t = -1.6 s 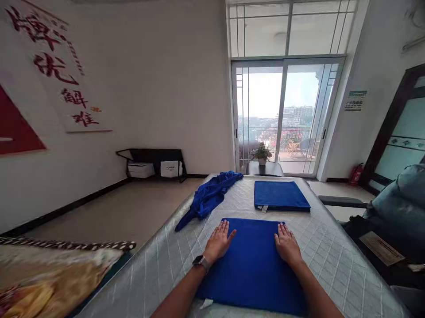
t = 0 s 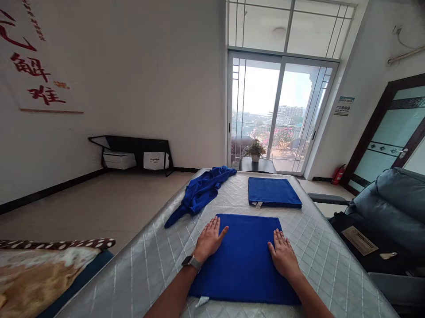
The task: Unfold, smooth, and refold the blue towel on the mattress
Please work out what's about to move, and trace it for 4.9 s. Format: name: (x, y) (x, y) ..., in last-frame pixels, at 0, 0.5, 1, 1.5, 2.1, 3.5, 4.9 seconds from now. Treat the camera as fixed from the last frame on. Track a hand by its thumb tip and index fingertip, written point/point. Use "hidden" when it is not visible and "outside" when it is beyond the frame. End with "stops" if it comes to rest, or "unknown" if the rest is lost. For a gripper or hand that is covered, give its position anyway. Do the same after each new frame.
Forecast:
left hand: (226, 229)/(219, 219) (266, 248)/(264, 241) (259, 242)/(255, 228) (229, 238)/(224, 224) (227, 237)/(221, 224) (253, 261)/(249, 241) (244, 277)/(241, 251)

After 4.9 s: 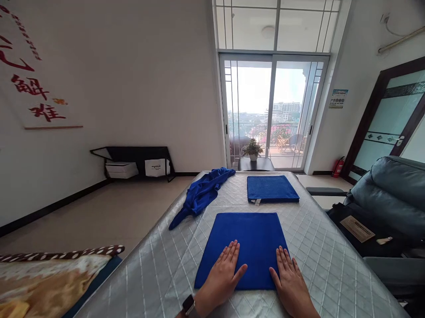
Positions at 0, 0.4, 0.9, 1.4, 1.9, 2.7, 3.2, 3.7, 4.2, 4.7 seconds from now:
left hand: (244, 267)/(241, 245) (274, 290)/(273, 258) (223, 293)/(222, 264) (216, 282)/(209, 259) (215, 281)/(207, 260) (277, 257)/(270, 236) (244, 239)/(236, 225) (226, 232)/(218, 221) (224, 232)/(217, 222) (223, 231)/(215, 222)
right hand: (271, 269)/(276, 251) (273, 272)/(275, 254) (272, 272)/(276, 253) (272, 271)/(276, 253) (269, 242)/(273, 229) (273, 242)/(271, 230) (270, 238)/(274, 227) (270, 239)/(274, 227) (268, 222)/(271, 213) (269, 223)/(272, 214)

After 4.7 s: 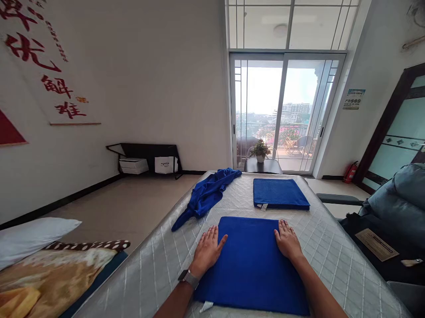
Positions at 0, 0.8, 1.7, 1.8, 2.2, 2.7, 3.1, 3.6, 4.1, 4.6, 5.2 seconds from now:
left hand: (226, 238)/(218, 227) (277, 234)/(271, 223) (233, 226)/(225, 217) (233, 226)/(226, 217) (231, 225)/(225, 217) (231, 226)/(226, 217) (231, 227)/(227, 218) (239, 223)/(232, 214) (281, 245)/(278, 231) (234, 235)/(230, 223) (231, 233)/(223, 222)

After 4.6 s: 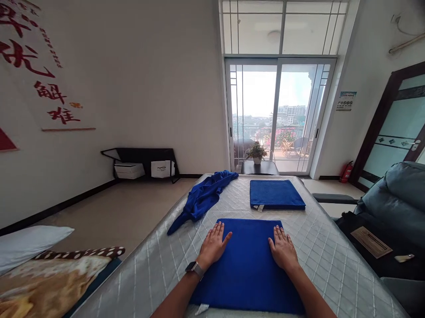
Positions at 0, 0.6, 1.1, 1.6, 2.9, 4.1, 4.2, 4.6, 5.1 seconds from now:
left hand: (230, 236)/(226, 225) (227, 235)/(220, 224) (227, 235)/(220, 224) (235, 231)/(227, 221) (228, 227)/(224, 219) (227, 226)/(223, 217) (227, 225)/(221, 218) (251, 237)/(249, 226) (248, 237)/(241, 225)
right hand: (270, 239)/(275, 228) (270, 236)/(274, 224) (271, 232)/(274, 222) (271, 232)/(274, 222) (272, 232)/(274, 221) (277, 230)/(279, 221) (277, 230)/(279, 220) (269, 236)/(273, 224) (269, 236)/(273, 226)

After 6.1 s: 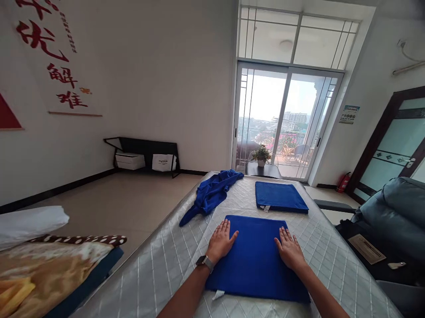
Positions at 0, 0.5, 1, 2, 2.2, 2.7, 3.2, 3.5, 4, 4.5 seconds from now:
left hand: (237, 232)/(230, 221) (237, 232)/(230, 222) (275, 247)/(269, 232) (236, 248)/(230, 233) (236, 247)/(230, 233) (236, 248)/(230, 234) (281, 275)/(277, 252) (288, 274)/(283, 253) (235, 280)/(230, 253) (236, 280)/(231, 253)

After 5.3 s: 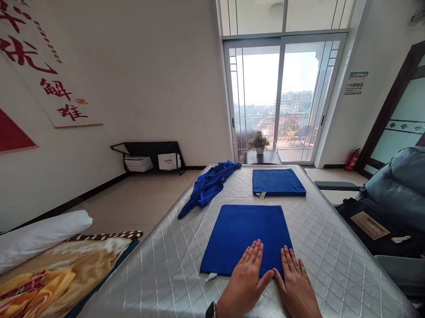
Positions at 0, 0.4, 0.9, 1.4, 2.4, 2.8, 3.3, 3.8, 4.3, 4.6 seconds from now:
left hand: (267, 275)/(264, 245) (251, 278)/(247, 251) (219, 274)/(212, 252) (212, 272)/(211, 253) (252, 234)/(247, 221) (230, 231)/(224, 219) (228, 231)/(223, 218) (228, 231)/(222, 219) (252, 236)/(247, 221) (280, 221)/(277, 212)
right hand: (274, 272)/(280, 253) (273, 271)/(281, 252) (274, 271)/(282, 252) (271, 234)/(274, 221) (272, 232)/(276, 221) (273, 232)/(277, 220) (273, 225)/(276, 215) (271, 218)/(275, 208) (272, 217)/(275, 208) (276, 221)/(274, 210)

